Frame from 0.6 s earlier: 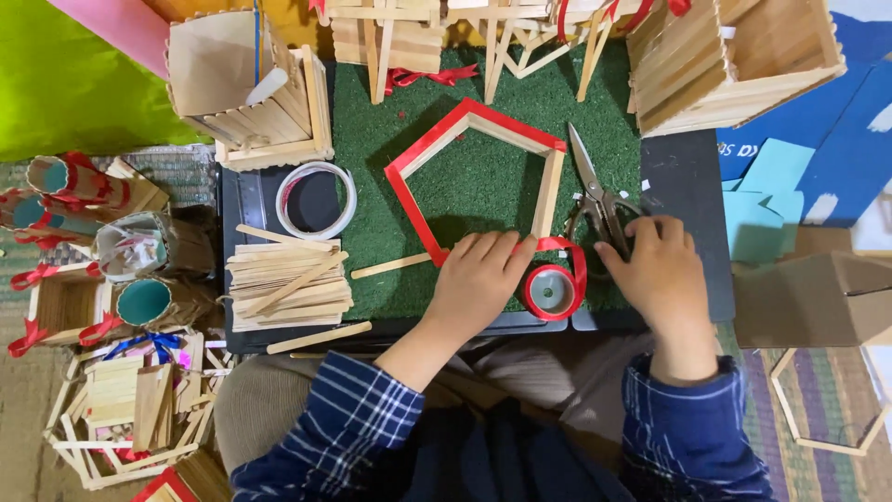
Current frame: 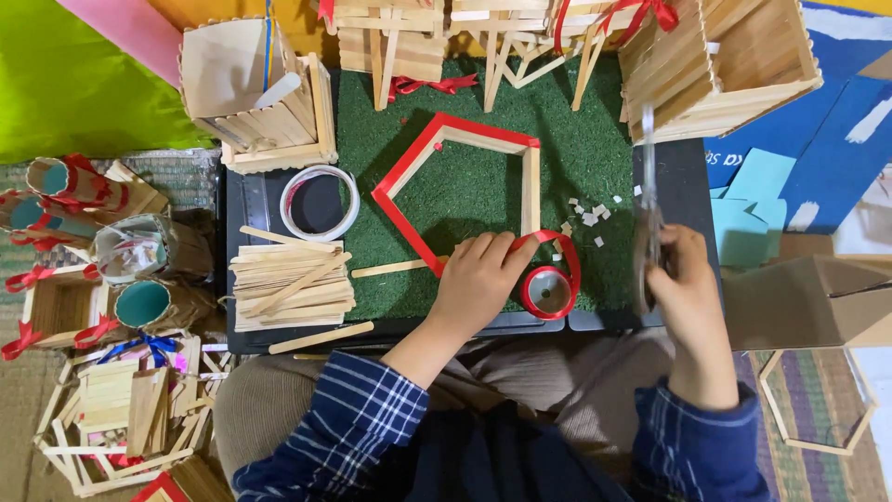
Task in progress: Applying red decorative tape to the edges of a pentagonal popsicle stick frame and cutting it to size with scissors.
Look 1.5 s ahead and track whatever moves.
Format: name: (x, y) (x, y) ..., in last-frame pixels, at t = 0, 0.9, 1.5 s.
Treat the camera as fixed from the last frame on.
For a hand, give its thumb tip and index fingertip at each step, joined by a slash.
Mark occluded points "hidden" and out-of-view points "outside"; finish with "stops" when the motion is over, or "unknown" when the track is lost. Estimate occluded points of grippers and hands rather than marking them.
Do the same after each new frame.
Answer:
metal scissors with dark handles: (648, 216) (579, 336) (569, 327)
left hand: (518, 246)/(536, 234) (517, 262)/(531, 234) (523, 269)/(530, 241)
right hand: (641, 269)/(648, 241) (608, 380)/(559, 342) (574, 368)/(553, 348)

